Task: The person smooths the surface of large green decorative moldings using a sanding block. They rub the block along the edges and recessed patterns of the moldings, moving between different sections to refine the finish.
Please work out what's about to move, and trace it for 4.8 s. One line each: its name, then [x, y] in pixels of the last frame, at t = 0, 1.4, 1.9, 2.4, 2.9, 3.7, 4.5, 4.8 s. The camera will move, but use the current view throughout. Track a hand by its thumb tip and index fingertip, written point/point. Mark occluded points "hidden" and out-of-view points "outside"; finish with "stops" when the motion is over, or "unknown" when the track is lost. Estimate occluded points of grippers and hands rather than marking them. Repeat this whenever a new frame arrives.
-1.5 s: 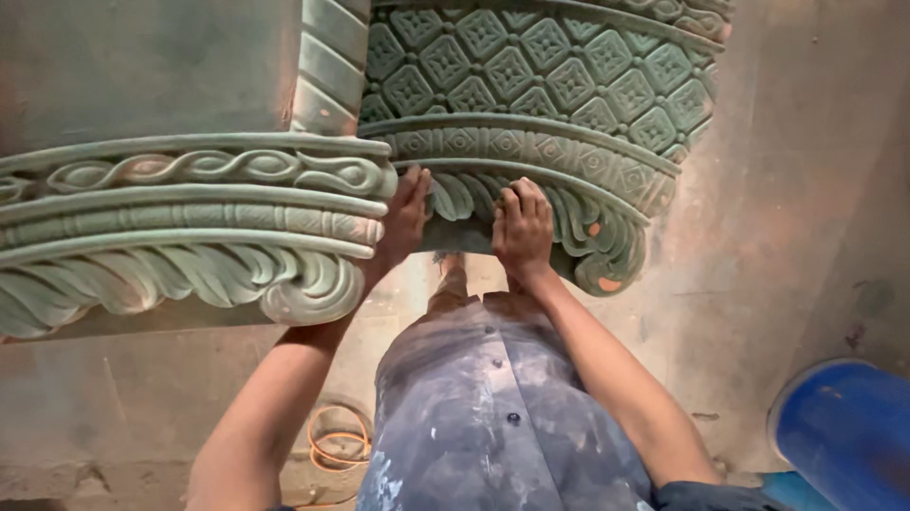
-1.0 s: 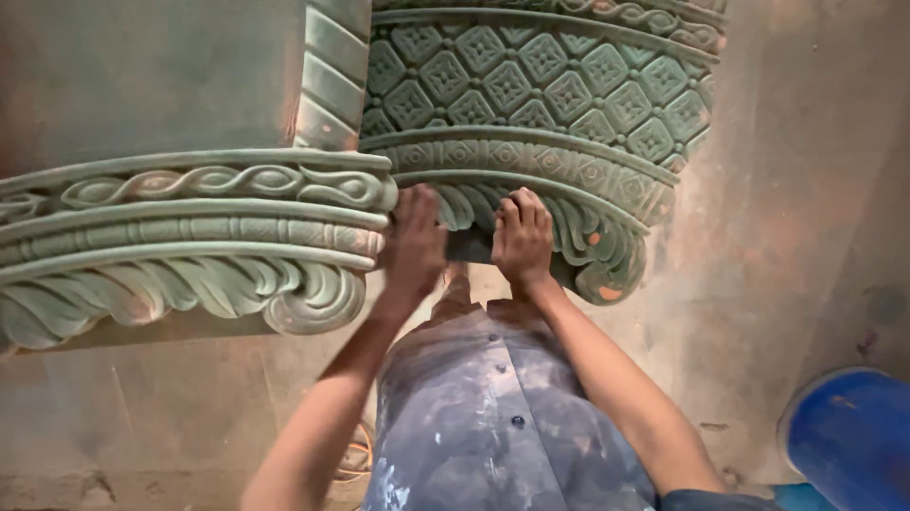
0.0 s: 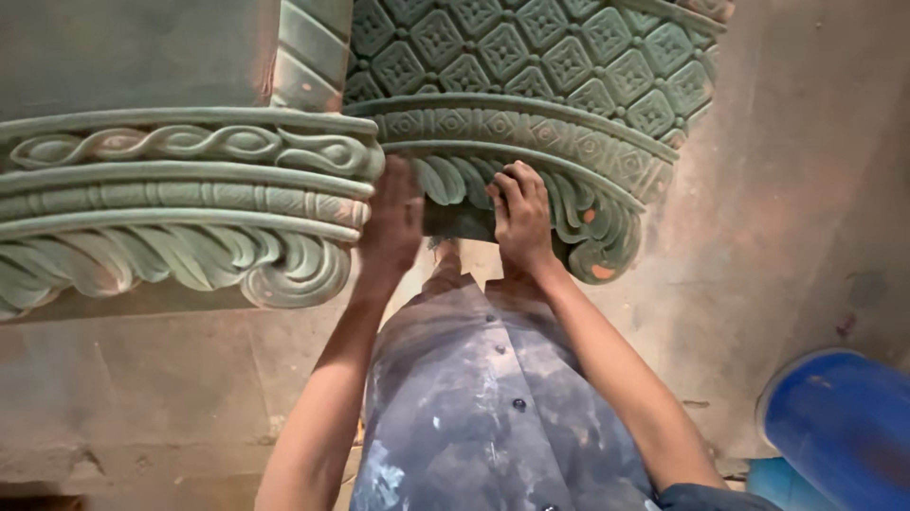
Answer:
left hand: [420, 198]/[402, 158] [427, 184]/[410, 154] [392, 179]/[396, 168] [414, 173]/[416, 170] [416, 184]/[424, 171] [427, 178]/[433, 160] [450, 183]/[456, 172] [453, 184]/[460, 174]

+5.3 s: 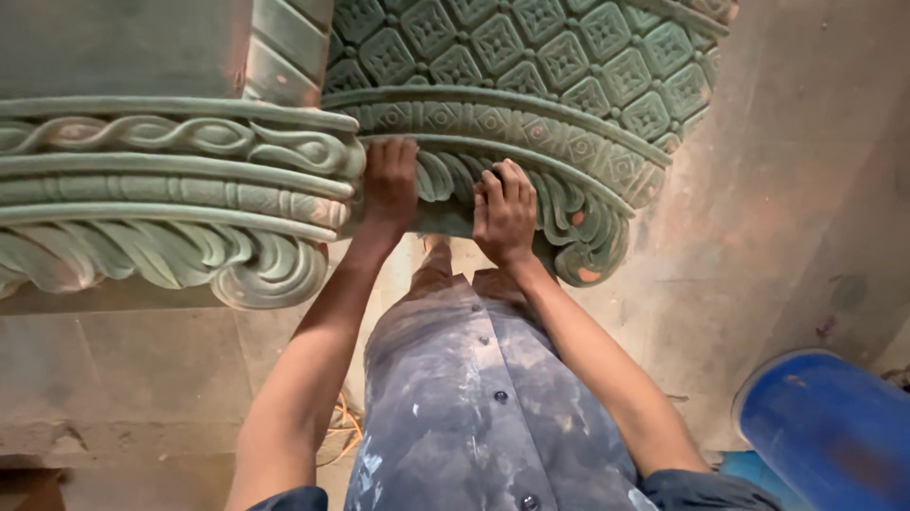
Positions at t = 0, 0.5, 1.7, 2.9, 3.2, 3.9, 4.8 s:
left hand: [408, 165]/[414, 144] [436, 187]/[443, 175] [430, 176]/[420, 183] [441, 181]/[431, 179] [437, 192]/[426, 191] [442, 188]/[429, 188] [437, 168]/[426, 176]

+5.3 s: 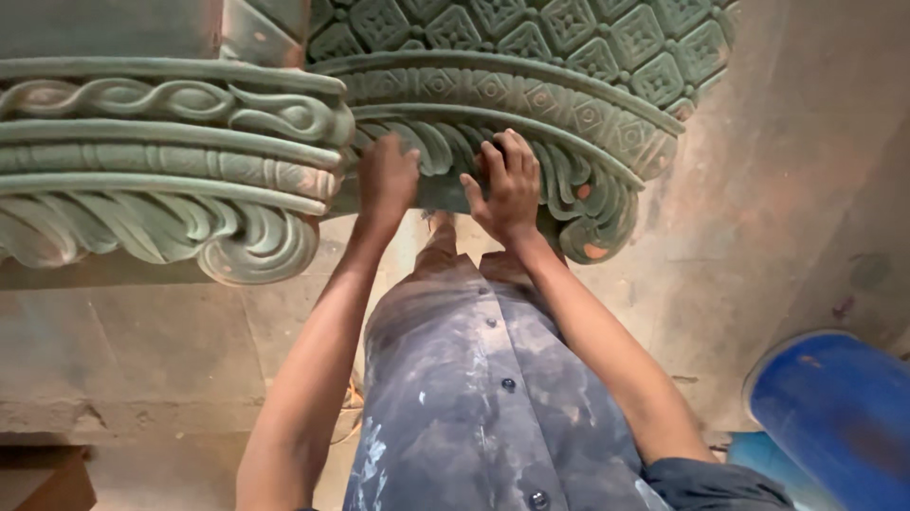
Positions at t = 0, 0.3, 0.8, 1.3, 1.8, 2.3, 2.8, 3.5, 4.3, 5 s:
small dark sanding block: hidden hidden hidden hidden hidden hidden hidden [363, 142] [386, 150] hidden
left hand: [419, 151]/[402, 153] [429, 157]/[415, 162] [424, 152]/[413, 152] [433, 168]/[420, 174] [410, 142]/[399, 146] [407, 130]/[394, 135] [391, 130]/[384, 134] [380, 138]/[365, 140] [402, 153]/[388, 159] [403, 148]/[393, 156]

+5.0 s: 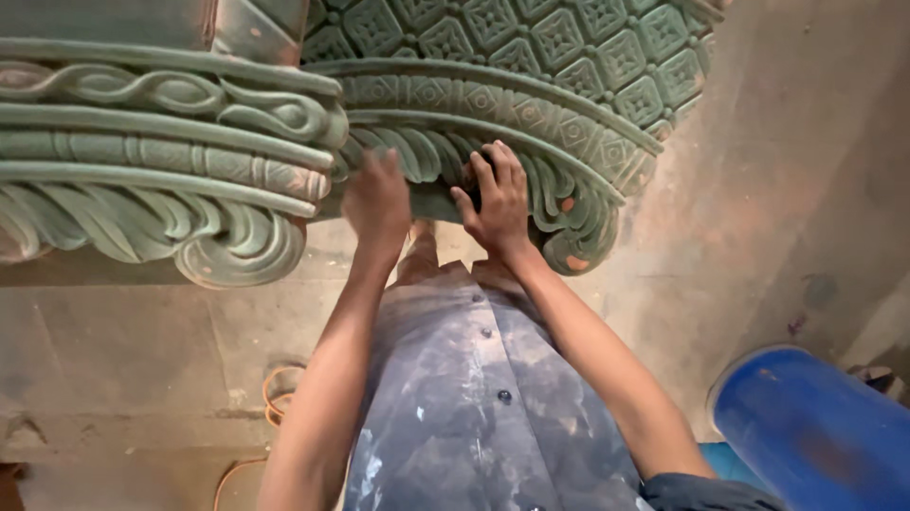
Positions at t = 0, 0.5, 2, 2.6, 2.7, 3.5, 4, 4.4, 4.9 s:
small dark sanding block: hidden hidden [431, 213] [446, 197] [448, 194] [472, 169] [461, 137] [459, 112] [496, 103]
left hand: [392, 155]/[379, 163] [384, 178]/[381, 168] [443, 197]/[446, 211] [431, 206]/[418, 161] [431, 203]/[415, 157] [457, 189]/[462, 175] [452, 196]/[450, 187] stops
right hand: [457, 191]/[474, 155] [456, 191]/[473, 153] [478, 157]/[446, 133] [462, 161]/[430, 135] [458, 144]/[408, 126] [473, 168]/[464, 156] [457, 118]/[447, 121] [467, 107]/[454, 107] [499, 105]/[494, 102]

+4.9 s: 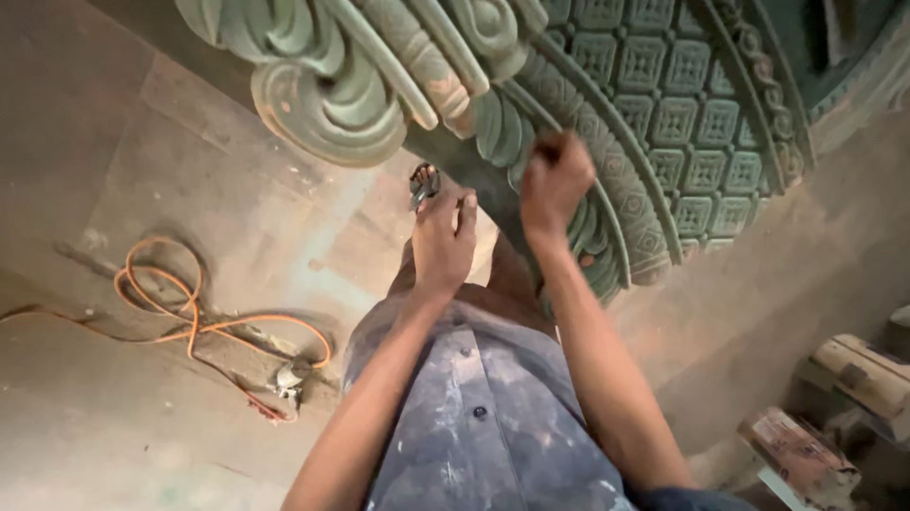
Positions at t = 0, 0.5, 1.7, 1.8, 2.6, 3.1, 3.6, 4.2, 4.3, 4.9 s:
small dark sanding block: [546, 150] [531, 161] [534, 153] [522, 174] [521, 133] [524, 108] [518, 117] [519, 121] [516, 121] [508, 132]
left hand: [470, 201]/[470, 197] [495, 192]/[495, 182] [486, 175]/[487, 172] [486, 175]/[487, 170] [500, 173]/[474, 146] [489, 164]/[460, 138] [486, 156]/[454, 135] [492, 149]/[457, 129] stops
right hand: [547, 154]/[545, 149] [532, 158]/[534, 155] [536, 150]/[535, 147] [516, 186]/[513, 182] [533, 136]/[516, 128] [542, 109]/[516, 105] [542, 127]/[516, 126] [540, 123]/[515, 120] [535, 122]/[519, 120] [532, 137]/[510, 130]

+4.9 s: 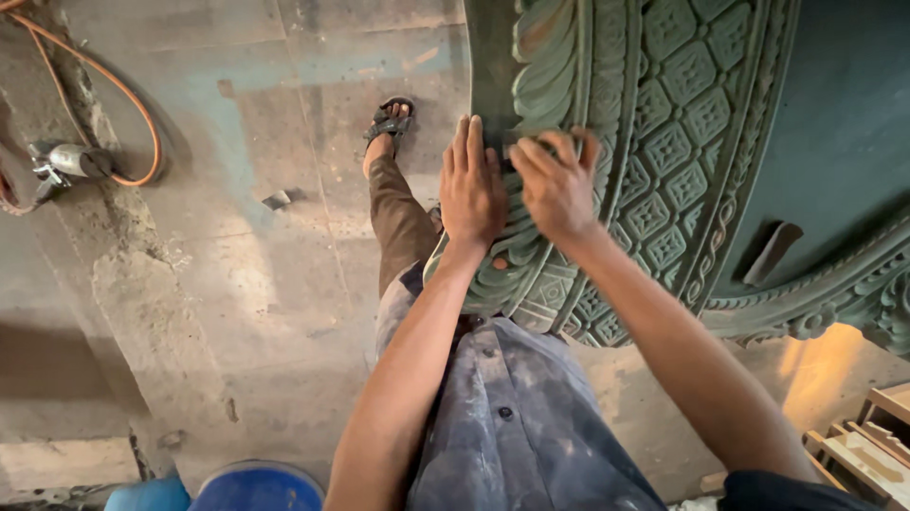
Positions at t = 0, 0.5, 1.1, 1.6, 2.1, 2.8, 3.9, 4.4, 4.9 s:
small dark sanding block: [515, 150] [519, 149] [507, 156] [529, 148] [507, 158] [544, 138] [523, 150] [549, 127] [578, 101]
right hand: [531, 168]/[518, 151] [530, 153]/[518, 137] [524, 158]/[508, 139] [538, 148]/[529, 131] [524, 161]/[506, 141] [559, 142]/[548, 132] [541, 146]/[525, 143] [587, 110]/[574, 109] [575, 116]/[572, 99]

